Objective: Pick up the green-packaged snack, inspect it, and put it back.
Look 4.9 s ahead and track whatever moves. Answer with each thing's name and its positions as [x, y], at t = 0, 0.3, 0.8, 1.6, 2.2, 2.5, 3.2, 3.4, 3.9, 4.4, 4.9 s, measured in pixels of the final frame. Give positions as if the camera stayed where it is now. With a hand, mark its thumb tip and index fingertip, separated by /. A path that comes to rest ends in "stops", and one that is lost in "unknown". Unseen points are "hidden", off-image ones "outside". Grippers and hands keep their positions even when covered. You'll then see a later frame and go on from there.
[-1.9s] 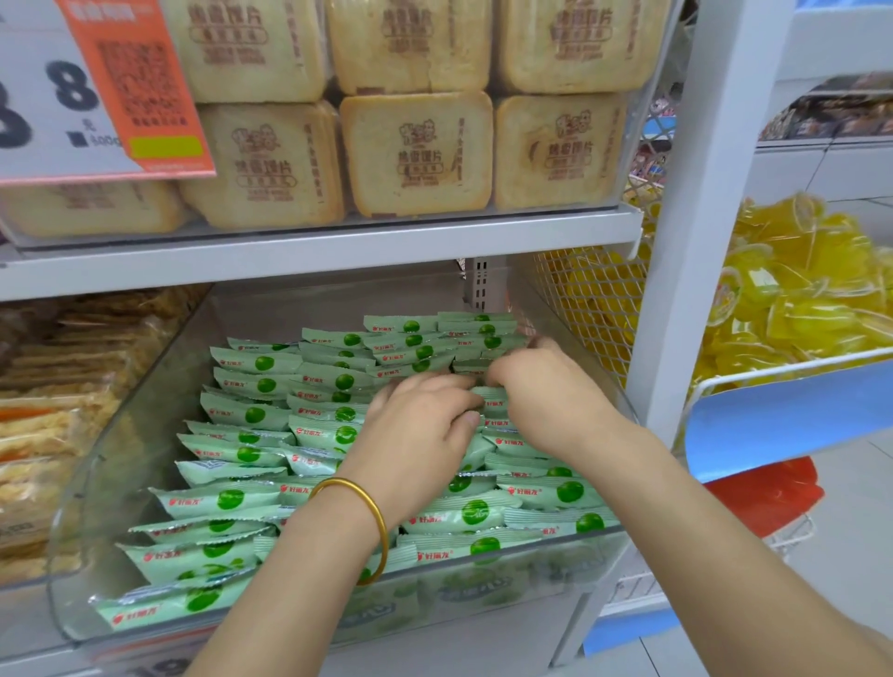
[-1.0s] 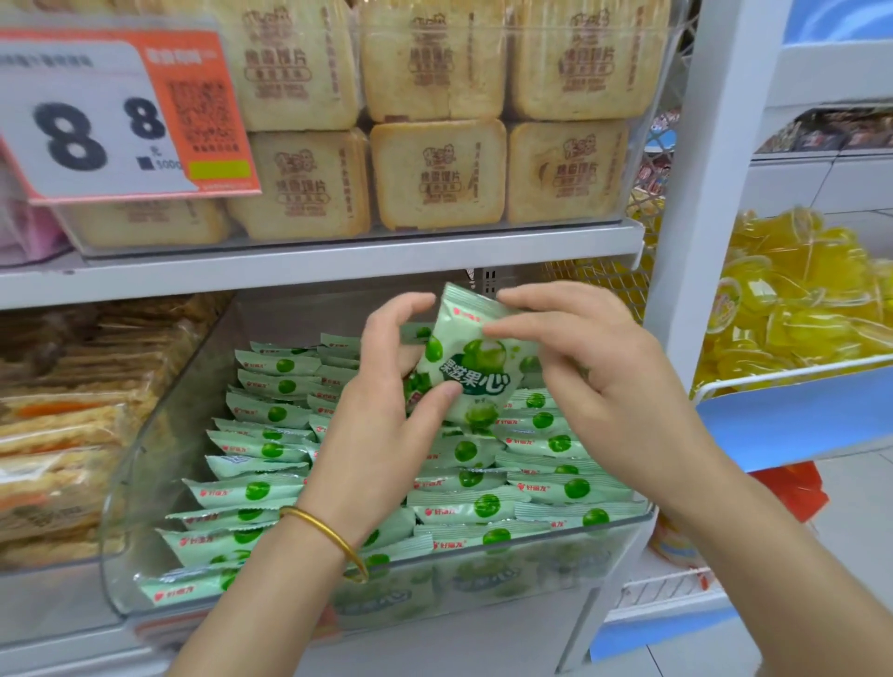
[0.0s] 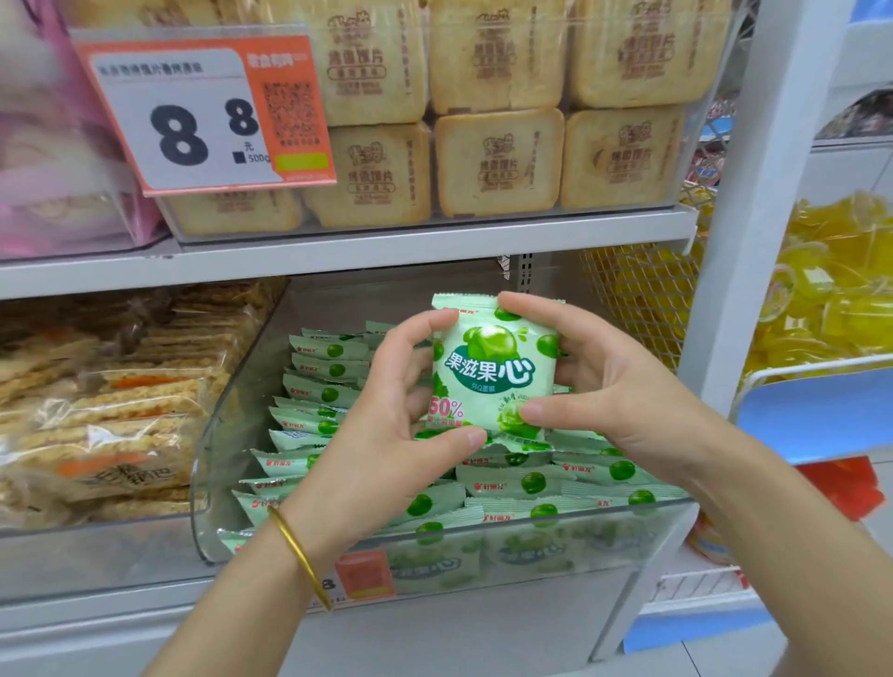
green snack packet: [491, 368] [510, 364] [495, 374] [496, 351] [542, 353] [576, 327] [539, 365] hidden hidden hidden hidden
left hand: [491, 436]/[473, 314] [511, 452]/[495, 373] [461, 361]/[467, 338] [448, 349]/[449, 345] [495, 337]/[490, 371] [501, 369]/[503, 340] [518, 384]/[535, 370] [505, 371]/[509, 347] [497, 369]/[505, 343] [522, 375]/[534, 361] [522, 376]/[534, 362]
right hand: [519, 419]/[495, 303] [512, 414]/[516, 312] [520, 382]/[510, 290] [570, 380]/[520, 309] [586, 338]/[577, 329] [605, 316]/[597, 302] [581, 364]/[559, 361] [540, 369]/[517, 332] [509, 402]/[520, 366] [566, 369]/[549, 364] [563, 356]/[550, 353]

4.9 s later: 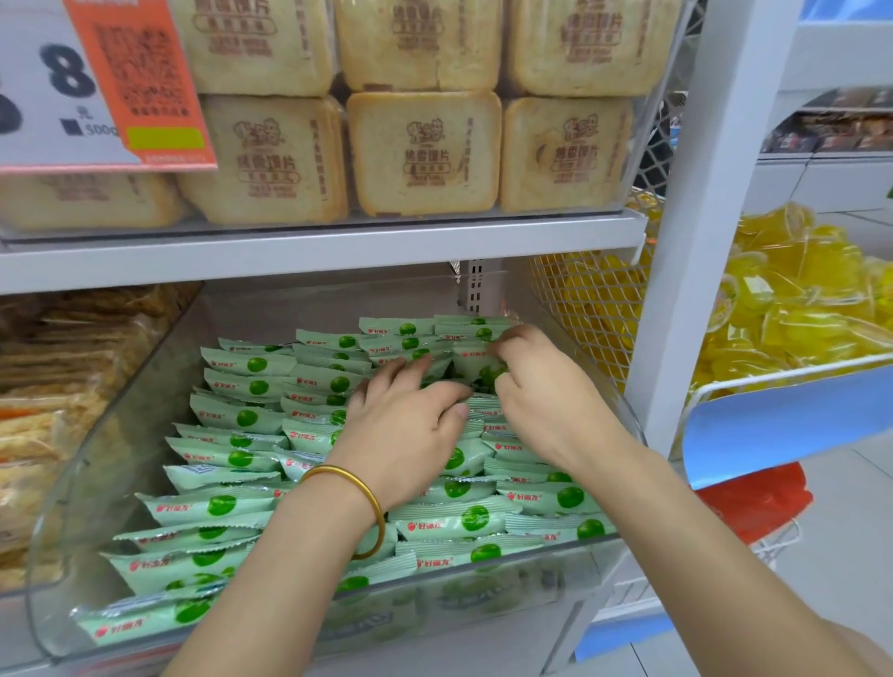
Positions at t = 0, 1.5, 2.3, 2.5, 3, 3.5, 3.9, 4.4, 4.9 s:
green snack packet: [483, 364] [423, 382] [439, 368] [430, 374] [429, 379] [438, 379] [443, 370] [509, 344] [479, 364]
left hand: [465, 394]/[480, 376] [397, 433]/[362, 305] [460, 454]/[428, 364] [420, 433]/[413, 363] [408, 388]/[378, 325] [428, 419]/[384, 327] [391, 366]/[402, 357] [450, 389]/[450, 370] [452, 400]/[452, 379]
right hand: [509, 369]/[496, 366] [454, 431]/[449, 306] [456, 404]/[463, 312] [468, 400]/[454, 296] [463, 412]/[450, 310] [465, 406]/[461, 313] [504, 385]/[468, 323] [530, 334]/[533, 331] [524, 363]/[486, 353]

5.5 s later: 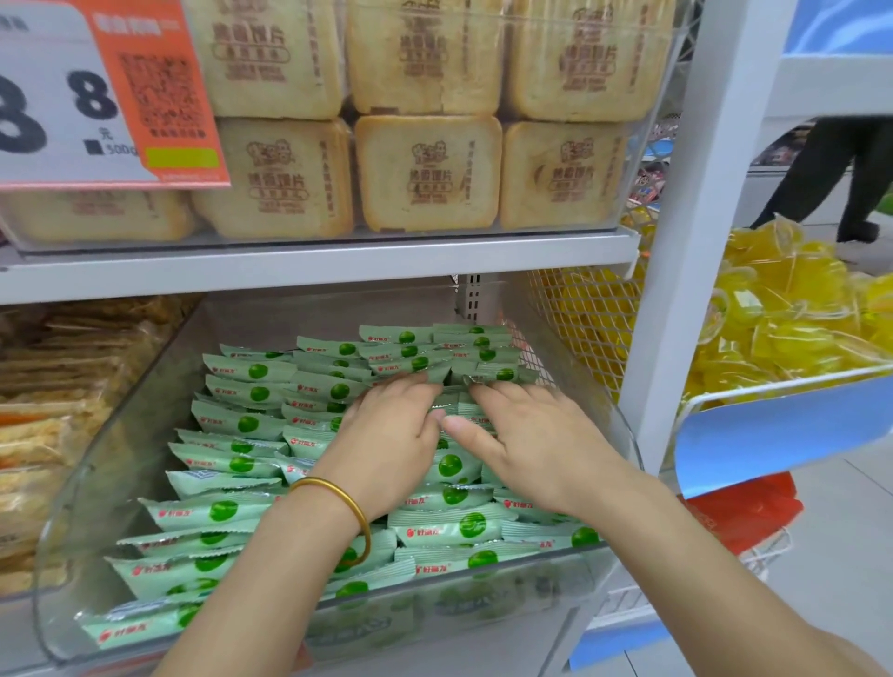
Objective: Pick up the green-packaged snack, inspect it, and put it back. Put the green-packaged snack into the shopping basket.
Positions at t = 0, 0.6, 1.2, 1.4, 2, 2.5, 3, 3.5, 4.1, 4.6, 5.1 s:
green snack packet with torn corner: hidden hidden [476, 364] [478, 356] [385, 367] [395, 363] [396, 386] [383, 421] [303, 501] outside outside
left hand: [438, 399]/[444, 371] [423, 390]/[440, 357] [423, 388]/[432, 353] [434, 372]/[420, 320] [346, 333]/[314, 383] [359, 337]/[369, 351] [350, 349]/[355, 309] [327, 371]/[329, 353] [231, 441]/[231, 398] outside outside
right hand: [436, 416]/[461, 386] [498, 383]/[486, 373] [501, 389]/[487, 367] [513, 376]/[491, 348] [524, 361]/[474, 323] [451, 393]/[472, 407] [457, 343]/[444, 307] [438, 352]/[435, 340] [374, 422]/[366, 396] outside outside

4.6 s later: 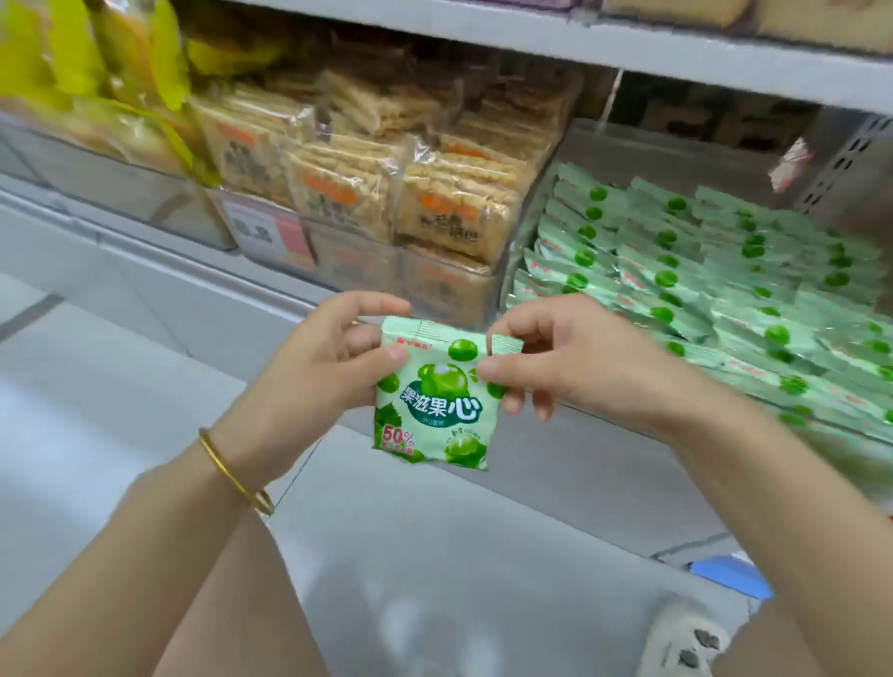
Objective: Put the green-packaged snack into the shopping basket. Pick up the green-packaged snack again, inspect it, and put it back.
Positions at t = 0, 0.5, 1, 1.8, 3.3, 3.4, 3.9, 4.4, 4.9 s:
green snack packet with torn corner: [441, 395] [234, 350] outside hidden hidden hidden hidden hidden hidden
left hand: [400, 346]/[413, 310] [200, 359]/[213, 325] outside unknown
right hand: [472, 369]/[487, 380] [255, 330]/[261, 331] outside unknown

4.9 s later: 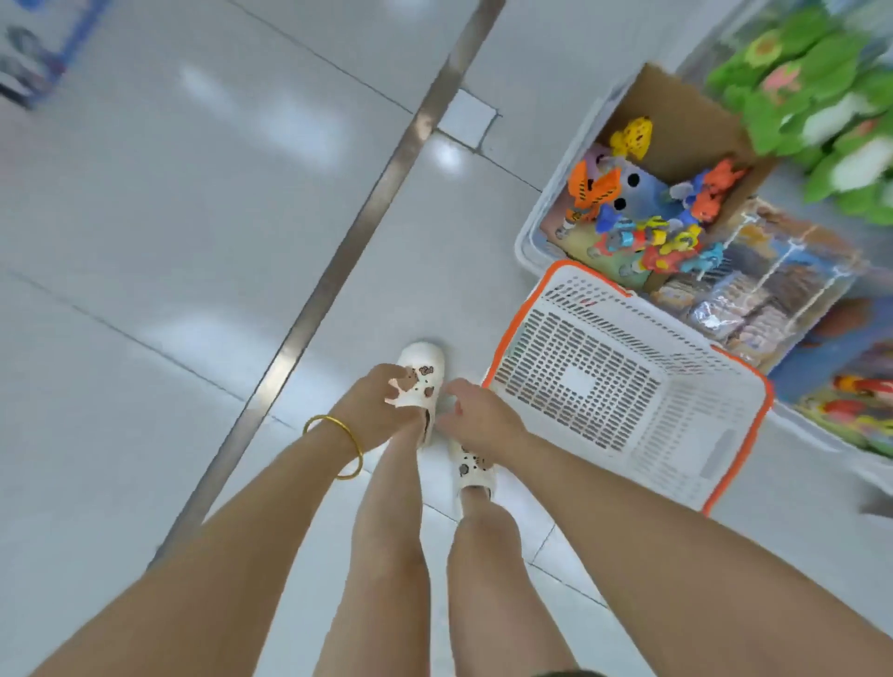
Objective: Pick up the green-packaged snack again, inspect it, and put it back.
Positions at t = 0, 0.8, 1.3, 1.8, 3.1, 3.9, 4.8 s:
left hand: [417, 414]/[410, 376] outside outside outside outside outside outside
right hand: [435, 413]/[442, 391] outside outside outside outside outside outside

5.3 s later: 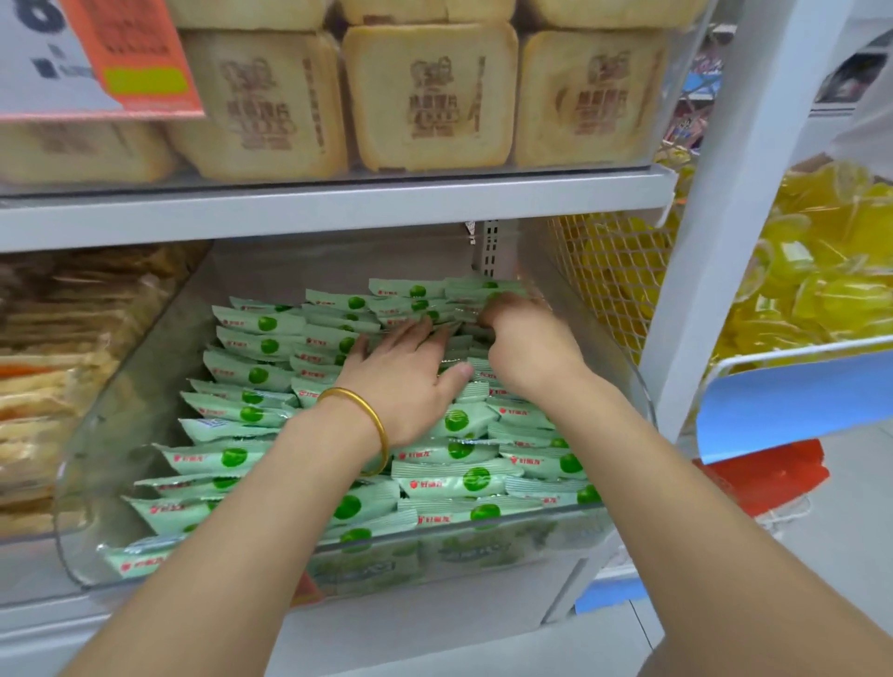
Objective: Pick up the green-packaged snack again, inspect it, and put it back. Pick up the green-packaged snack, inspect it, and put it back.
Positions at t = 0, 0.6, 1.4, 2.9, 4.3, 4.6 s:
green snack packet: [481, 329] [440, 317] [407, 368] [372, 330] [489, 340] [516, 314]
left hand: [467, 358]/[448, 318] [441, 333]/[407, 249] [414, 427]/[394, 308] [358, 376]/[323, 267] [435, 318]/[463, 305] [426, 300]/[439, 284]
right hand: [506, 336]/[486, 315] [523, 315]/[446, 269] [434, 423]/[419, 293] [435, 361]/[414, 297] [496, 348]/[489, 298] [534, 321]/[549, 310]

